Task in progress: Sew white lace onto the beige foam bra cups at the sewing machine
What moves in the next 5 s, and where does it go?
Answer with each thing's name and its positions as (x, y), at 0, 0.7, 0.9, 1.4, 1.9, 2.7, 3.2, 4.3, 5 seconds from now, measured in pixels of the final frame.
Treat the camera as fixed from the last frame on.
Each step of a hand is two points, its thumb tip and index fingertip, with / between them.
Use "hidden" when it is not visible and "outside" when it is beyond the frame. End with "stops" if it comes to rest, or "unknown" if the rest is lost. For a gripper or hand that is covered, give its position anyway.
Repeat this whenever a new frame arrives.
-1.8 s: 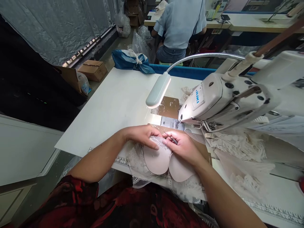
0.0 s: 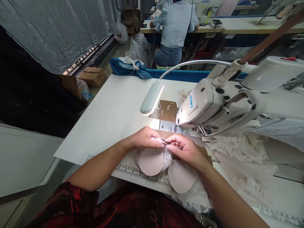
black thread snips: (167, 143) (171, 143) (170, 140) (168, 137) (171, 145) (168, 139) (174, 141) stops
beige bra cup with white lace: (152, 160) (155, 161) (153, 157) (153, 159) (153, 161) (154, 162) (154, 152) (160, 150) (160, 149)
left hand: (166, 147)/(157, 147) (155, 144)/(155, 143) (154, 138)/(155, 133) (165, 145)/(164, 146) (166, 146)/(161, 149) (166, 146)/(164, 149) (156, 131)/(156, 128) (163, 141)/(162, 145) (163, 141)/(163, 145)

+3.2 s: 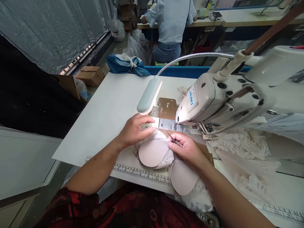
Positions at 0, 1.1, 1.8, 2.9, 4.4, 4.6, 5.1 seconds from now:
black thread snips: (174, 140) (174, 138) (174, 138) (189, 142) (179, 148) stops
beige bra cup with white lace: (154, 152) (159, 148) (160, 147) (163, 148) (170, 132) (169, 131) (170, 130)
left hand: (155, 130)/(156, 127) (163, 140)/(162, 144) (163, 140)/(162, 145) (166, 144)/(167, 135) (156, 124)/(147, 127) (161, 125)/(155, 126) (162, 124)/(164, 117)
right hand: (167, 143)/(170, 146) (167, 140)/(164, 141) (168, 140)/(167, 145) (180, 140)/(187, 148) (184, 149)/(175, 143) stops

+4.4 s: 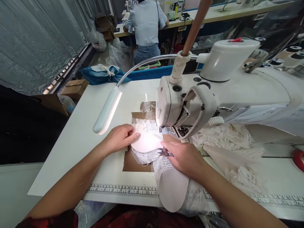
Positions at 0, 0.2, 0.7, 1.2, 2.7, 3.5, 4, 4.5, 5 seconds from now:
black thread snips: (167, 153) (167, 152) (166, 151) (167, 145) (172, 146) (113, 174) (210, 163) (220, 133) outside
beige bra cup with white lace: (147, 141) (147, 141) (147, 140) (148, 140) (147, 130) (95, 125) (99, 124) (90, 124) (90, 124)
beige bra cup with white lace: (173, 185) (173, 185) (173, 185) (173, 185) (173, 185) (120, 127) (122, 114) stops
left hand: (138, 132)/(129, 137) (142, 133)/(137, 134) (144, 131)/(144, 123) (152, 146)/(160, 139) (148, 137)/(155, 130) (84, 132)/(85, 130) (97, 136)/(97, 126) (147, 167)/(153, 155) (233, 186)/(214, 162)
right hand: (171, 153)/(163, 147) (171, 153)/(162, 148) (171, 152)/(162, 147) (168, 145)/(160, 140) (167, 148)/(169, 147) (122, 154)/(110, 146) (208, 160)/(200, 153) (215, 132)/(212, 126) (226, 204)/(222, 201)

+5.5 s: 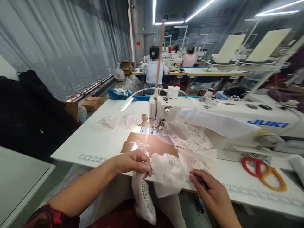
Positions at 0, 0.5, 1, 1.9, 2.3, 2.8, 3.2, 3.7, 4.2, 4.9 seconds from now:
black thread snips: (202, 182) (143, 147) (135, 146) (119, 144) (166, 151) (179, 157) stops
beige bra cup with white lace: (143, 195) (111, 148) (105, 141) (115, 159) (104, 145) (96, 139) stops
beige bra cup with white lace: (169, 174) (126, 146) (117, 138) (123, 145) (128, 141) (129, 142) (130, 141) (138, 162) (138, 169) (137, 183)
left hand: (149, 169)/(148, 175) (109, 130)/(112, 131) (97, 125)/(98, 127) (120, 154)/(128, 145) (103, 135)/(105, 124) (126, 147)/(127, 151) (127, 146)/(126, 150) (123, 160)/(124, 151) (112, 160)/(114, 143) (129, 191)/(142, 159)
right hand: (191, 176)/(190, 174) (140, 145)/(136, 145) (125, 123)/(122, 123) (119, 145)/(126, 154) (164, 152)/(163, 148) (145, 166)/(144, 159) (142, 160)/(145, 150) (152, 161)/(153, 157) unknown

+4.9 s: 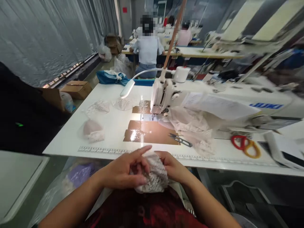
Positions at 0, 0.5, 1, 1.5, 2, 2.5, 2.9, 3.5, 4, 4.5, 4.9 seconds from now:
beige bra cup with white lace: (152, 172) (151, 152) (147, 148) (146, 138) (142, 148) (142, 149) (142, 150) (145, 138) (146, 139) (144, 152) (140, 147)
left hand: (144, 180)/(151, 147) (142, 152)/(145, 152) (142, 133)/(141, 146) (149, 147)/(151, 140) (139, 150)/(141, 134) (142, 142)/(143, 142) (144, 140)/(143, 144) (144, 146)/(148, 145) (134, 145)/(138, 148) (143, 145)/(144, 146) (138, 128)/(135, 133)
right hand: (150, 167)/(150, 169) (154, 150)/(158, 142) (156, 140)/(153, 147) (152, 136)/(153, 141) (144, 145)/(145, 147) (144, 139)/(146, 145) (145, 139)/(146, 143) (157, 126)/(157, 126) (157, 128)/(158, 129) (144, 143)/(147, 148) (153, 137)/(152, 137)

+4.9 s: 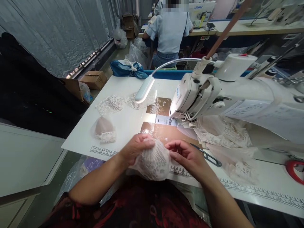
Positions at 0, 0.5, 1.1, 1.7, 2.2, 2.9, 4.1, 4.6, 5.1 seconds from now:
beige bra cup with white lace: (105, 129) (105, 129) (105, 129) (105, 129) (105, 129) (105, 129) (92, 137) (154, 172) (196, 167)
beige bra cup with white lace: (154, 160) (154, 126) (155, 132) (157, 122) (155, 121) (140, 129) (140, 129) (142, 133) (110, 127)
left hand: (154, 141)/(150, 144) (168, 133)/(167, 136) (168, 132)/(169, 131) (167, 124)/(170, 122) (162, 124)/(164, 118) (130, 97)/(129, 94) (87, 131)/(89, 136) (142, 142)/(143, 136) (129, 154)/(131, 133)
right hand: (172, 152)/(170, 149) (189, 140)/(184, 137) (179, 138)/(170, 137) (178, 133)/(169, 127) (175, 132)/(168, 126) (174, 132)/(169, 127) unknown

